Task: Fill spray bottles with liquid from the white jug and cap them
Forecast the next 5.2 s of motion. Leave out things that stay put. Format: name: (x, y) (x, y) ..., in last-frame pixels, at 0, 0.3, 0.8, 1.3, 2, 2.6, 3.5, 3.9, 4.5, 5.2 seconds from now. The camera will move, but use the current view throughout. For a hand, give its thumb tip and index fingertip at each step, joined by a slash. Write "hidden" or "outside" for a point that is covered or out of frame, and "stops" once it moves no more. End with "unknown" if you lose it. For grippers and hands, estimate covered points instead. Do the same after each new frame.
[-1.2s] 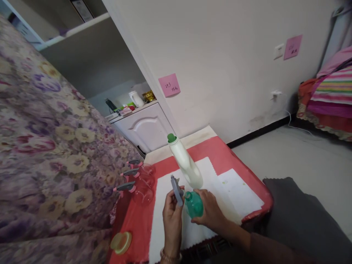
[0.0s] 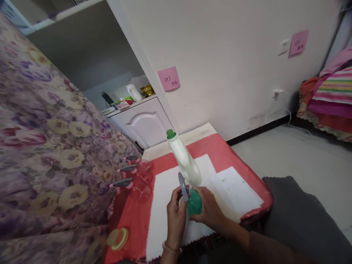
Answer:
green translucent spray bottle: (194, 204) (195, 204) (195, 205) (196, 205) (194, 212) stops
left hand: (187, 195)/(185, 188) (188, 196)/(186, 190) (189, 198)/(187, 190) (189, 197)/(187, 190) (189, 198)/(187, 190) (188, 200)/(183, 188) (190, 201)/(185, 188) (177, 198)/(178, 189) (183, 193)/(185, 187) (184, 194)/(185, 189)
right hand: (192, 220)/(192, 191) (193, 219)/(192, 190) (194, 220)/(191, 189) (196, 221)/(191, 190) (192, 197)/(188, 189) (190, 198)/(184, 197) (191, 199)/(185, 196) (188, 199)/(185, 195) (187, 200)/(185, 195) (187, 198)/(189, 193)

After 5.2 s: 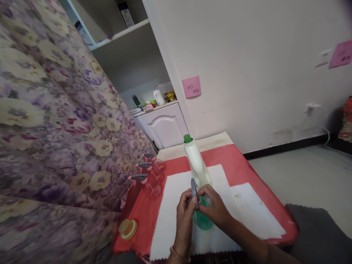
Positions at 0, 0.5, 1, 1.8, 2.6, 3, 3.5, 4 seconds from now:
green translucent spray bottle: (203, 218) (204, 218) (204, 217) (204, 217) (204, 217) (202, 214) (208, 216) (211, 212)
left hand: (196, 198)/(196, 194) (196, 198)/(196, 193) (196, 198)/(197, 195) (196, 198)/(197, 194) (196, 198)/(197, 194) (191, 201)/(197, 197) (197, 216)/(197, 209) (192, 216)/(192, 210)
right hand: (198, 204)/(200, 199) (197, 207)/(197, 199) (197, 204)/(195, 199) (198, 204)/(197, 199) (198, 204)/(197, 199) (203, 219)/(202, 198) (215, 211)/(206, 199) (212, 223)/(210, 195)

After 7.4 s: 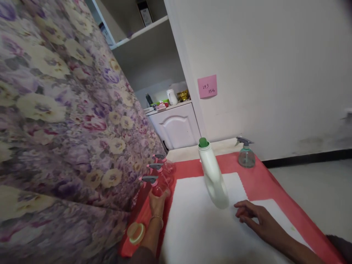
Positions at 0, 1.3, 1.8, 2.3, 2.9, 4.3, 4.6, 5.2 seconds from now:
pink translucent spray bottle: hidden (244, 254) (248, 257) (239, 250) (248, 257) (247, 260) (248, 260) (251, 261)
gray spray head with pink trigger: hidden (230, 226) (238, 229) (230, 223) (241, 224) (239, 223) (239, 223) (243, 222)
right hand: (241, 216)/(235, 210) (233, 259)/(219, 216) (233, 255)/(218, 222) (231, 253)/(221, 216) (227, 237)/(224, 221) (223, 233)/(224, 219) (228, 230)/(228, 216) (223, 233)/(222, 220)

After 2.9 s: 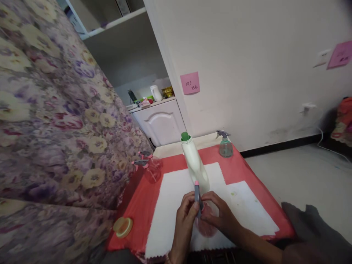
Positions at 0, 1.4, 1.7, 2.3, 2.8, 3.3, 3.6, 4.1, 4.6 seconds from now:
left hand: (198, 203)/(202, 200) (199, 202)/(203, 201) (199, 203)/(203, 203) (199, 202)/(202, 203) (199, 203)/(202, 205) (199, 201)/(202, 202) (199, 201)/(202, 203) (199, 202)/(202, 201) (198, 213)/(202, 200)
right hand: (202, 216)/(201, 205) (199, 214)/(201, 203) (204, 211)/(205, 200) (199, 214)/(199, 203) (201, 217)/(198, 202) (198, 213)/(201, 203) (201, 212)/(199, 205) (202, 213)/(200, 204) (206, 226)/(200, 204)

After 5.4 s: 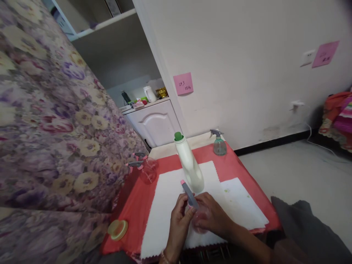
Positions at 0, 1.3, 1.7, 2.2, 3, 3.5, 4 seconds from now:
pink translucent spray bottle: (200, 219) hidden (198, 211) (174, 204) (175, 205) stops
gray spray head with pink trigger: (190, 195) (165, 205) (161, 203) (155, 204) (154, 205) stops
left hand: (195, 206)/(194, 197) (160, 215)/(164, 204) (151, 213)/(159, 206) (147, 215)/(154, 206) (146, 215)/(152, 205) (172, 215)/(167, 195) (172, 214)/(168, 195)

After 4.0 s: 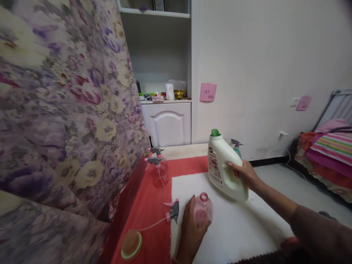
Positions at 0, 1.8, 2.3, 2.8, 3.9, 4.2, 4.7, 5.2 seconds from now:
white jug with green spout: (225, 168) (273, 204) (273, 203) (273, 201) (272, 199) stops
right hand: (228, 164)/(238, 173) (259, 198)/(240, 182) (257, 196)/(239, 181) (256, 194)/(237, 179) stops

